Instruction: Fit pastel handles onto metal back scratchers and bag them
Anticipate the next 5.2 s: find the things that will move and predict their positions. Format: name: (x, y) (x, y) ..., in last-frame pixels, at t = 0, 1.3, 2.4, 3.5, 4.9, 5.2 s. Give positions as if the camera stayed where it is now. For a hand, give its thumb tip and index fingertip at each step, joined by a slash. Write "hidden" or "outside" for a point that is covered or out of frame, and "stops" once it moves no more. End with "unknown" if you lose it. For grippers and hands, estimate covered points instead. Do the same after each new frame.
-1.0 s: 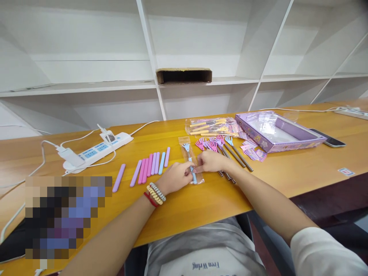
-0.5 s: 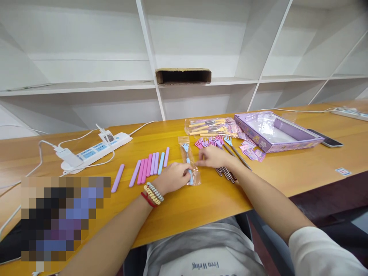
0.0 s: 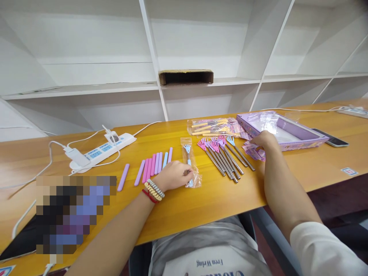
blue back scratcher in clear bag: (189, 162) (189, 163) (188, 159) (187, 154) (199, 151) (202, 152)
small purple label card: hidden hidden hidden (246, 128) (221, 132) (227, 127)
left hand: (191, 173)/(189, 178) (192, 175)/(194, 165) (186, 189)/(188, 178) (186, 171)/(182, 166) (191, 166)/(193, 161) (189, 165)/(193, 157)

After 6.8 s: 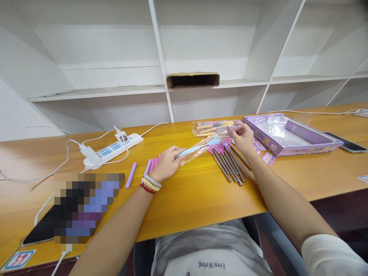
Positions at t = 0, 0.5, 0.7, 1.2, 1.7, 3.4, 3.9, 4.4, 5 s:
small purple label card: (237, 127) (229, 132) (228, 133) (228, 134) (227, 135) (229, 131) (230, 131) (229, 138) (228, 139)
left hand: (184, 156)/(188, 151) (178, 155)/(180, 149) (179, 155)/(181, 149) (181, 156)/(182, 150) (180, 156)/(181, 150) (184, 160)/(187, 153) (184, 158)/(187, 151) (181, 156)/(181, 150) (180, 156)/(181, 150)
right hand: (230, 131)/(236, 132) (227, 134)/(230, 129) (226, 133)/(227, 133) (229, 133)/(232, 131) (226, 133)/(229, 135) (229, 130)/(230, 129) (232, 131)/(232, 129) (230, 144)/(230, 139) (229, 144)/(229, 140)

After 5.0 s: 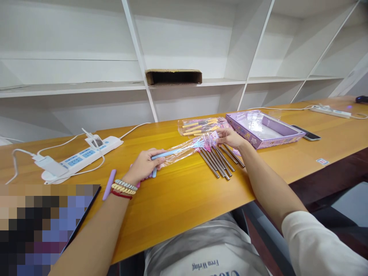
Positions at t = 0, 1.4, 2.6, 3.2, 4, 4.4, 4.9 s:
blue back scratcher in clear bag: (183, 150) (182, 149) (186, 151) (185, 151) (189, 159) (189, 160) (188, 163)
small purple label card: (214, 136) (214, 134) (214, 140) (212, 141) (208, 140) (207, 142) (204, 144)
left hand: (166, 158)/(167, 152) (167, 158)/(167, 152) (167, 159)/(168, 153) (167, 159)/(169, 153) (178, 175)/(178, 171) (179, 179)/(177, 175) (177, 176)/(175, 177)
right hand: (215, 142)/(215, 137) (212, 140)/(213, 134) (213, 141)/(216, 139) (214, 141)/(215, 139) (210, 136)/(210, 136) (209, 136)/(208, 136) (205, 142)/(203, 139)

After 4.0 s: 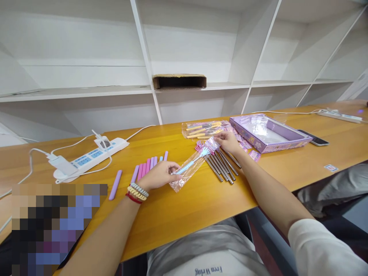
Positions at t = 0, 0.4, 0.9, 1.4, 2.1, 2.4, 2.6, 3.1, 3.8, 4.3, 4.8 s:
blue back scratcher in clear bag: (193, 162) (193, 163) (192, 165) (188, 171) (191, 156) (191, 156) (191, 156) (192, 158) (191, 158) (203, 132) (206, 128)
small purple label card: (212, 143) (211, 145) (208, 147) (205, 151) (212, 140) (211, 140) (211, 141) (210, 144) (210, 145) (221, 129) (222, 126)
left hand: (182, 177)/(182, 174) (183, 181)/(181, 177) (182, 178)/(179, 179) (180, 183)/(173, 186) (174, 163)/(175, 167) (174, 164)/(175, 168) (175, 165)/(175, 168) (177, 166)/(176, 170) (176, 162)/(176, 166) (187, 130)/(185, 132) unknown
right hand: (214, 139)/(214, 139) (213, 139)/(212, 139) (209, 146)/(207, 142) (204, 147)/(203, 151) (210, 139)/(211, 136) (209, 143)/(209, 140) (208, 140)/(210, 144) (209, 139)/(212, 143) (210, 141)/(207, 139) (220, 124)/(219, 124) (222, 120)/(223, 120)

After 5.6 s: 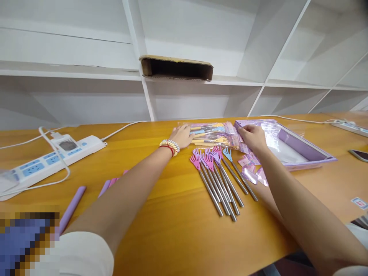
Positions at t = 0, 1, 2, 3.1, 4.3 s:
blue back scratcher in clear bag: (209, 131) (205, 139) stops
metal back scratcher with blue claw: (240, 175) (247, 159) (202, 158) (193, 179) (200, 175)
light blue handle: (117, 215) (117, 215) (140, 202) (131, 266) (98, 262)
left hand: (194, 134)/(192, 130) (135, 172)/(136, 175) (153, 178)/(152, 174) (156, 179)/(156, 181) (155, 178)/(148, 198)
right hand: (239, 129)/(240, 135) (251, 147)/(253, 153) (210, 153)/(206, 152) (199, 169)/(196, 170) (209, 170)/(209, 167)

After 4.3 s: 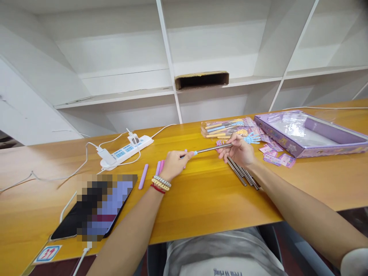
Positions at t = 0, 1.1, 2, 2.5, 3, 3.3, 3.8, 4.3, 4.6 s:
metal back scratcher with blue claw: (224, 146) (215, 160) (212, 164) (209, 166) (206, 159) (204, 153) (205, 146) (223, 134) (223, 134)
light blue handle: (189, 155) (188, 159) (193, 163) (178, 167) (174, 158) (177, 158) (168, 152) (138, 143) (139, 147)
left hand: (193, 152)/(188, 167) (193, 161)/(191, 161) (201, 163)/(197, 165) (209, 168)/(205, 168) (202, 161)/(198, 160) (198, 155)/(194, 154) (185, 151)/(189, 149) (153, 143)/(158, 141) (150, 145)/(154, 144)
right hand: (231, 143)/(231, 143) (221, 165)/(219, 164) (214, 165)/(224, 169) (211, 167)/(213, 169) (212, 165)/(208, 160) (216, 151)/(215, 158) (224, 138)/(227, 149) (296, 120)/(303, 127) (288, 120)/(290, 126)

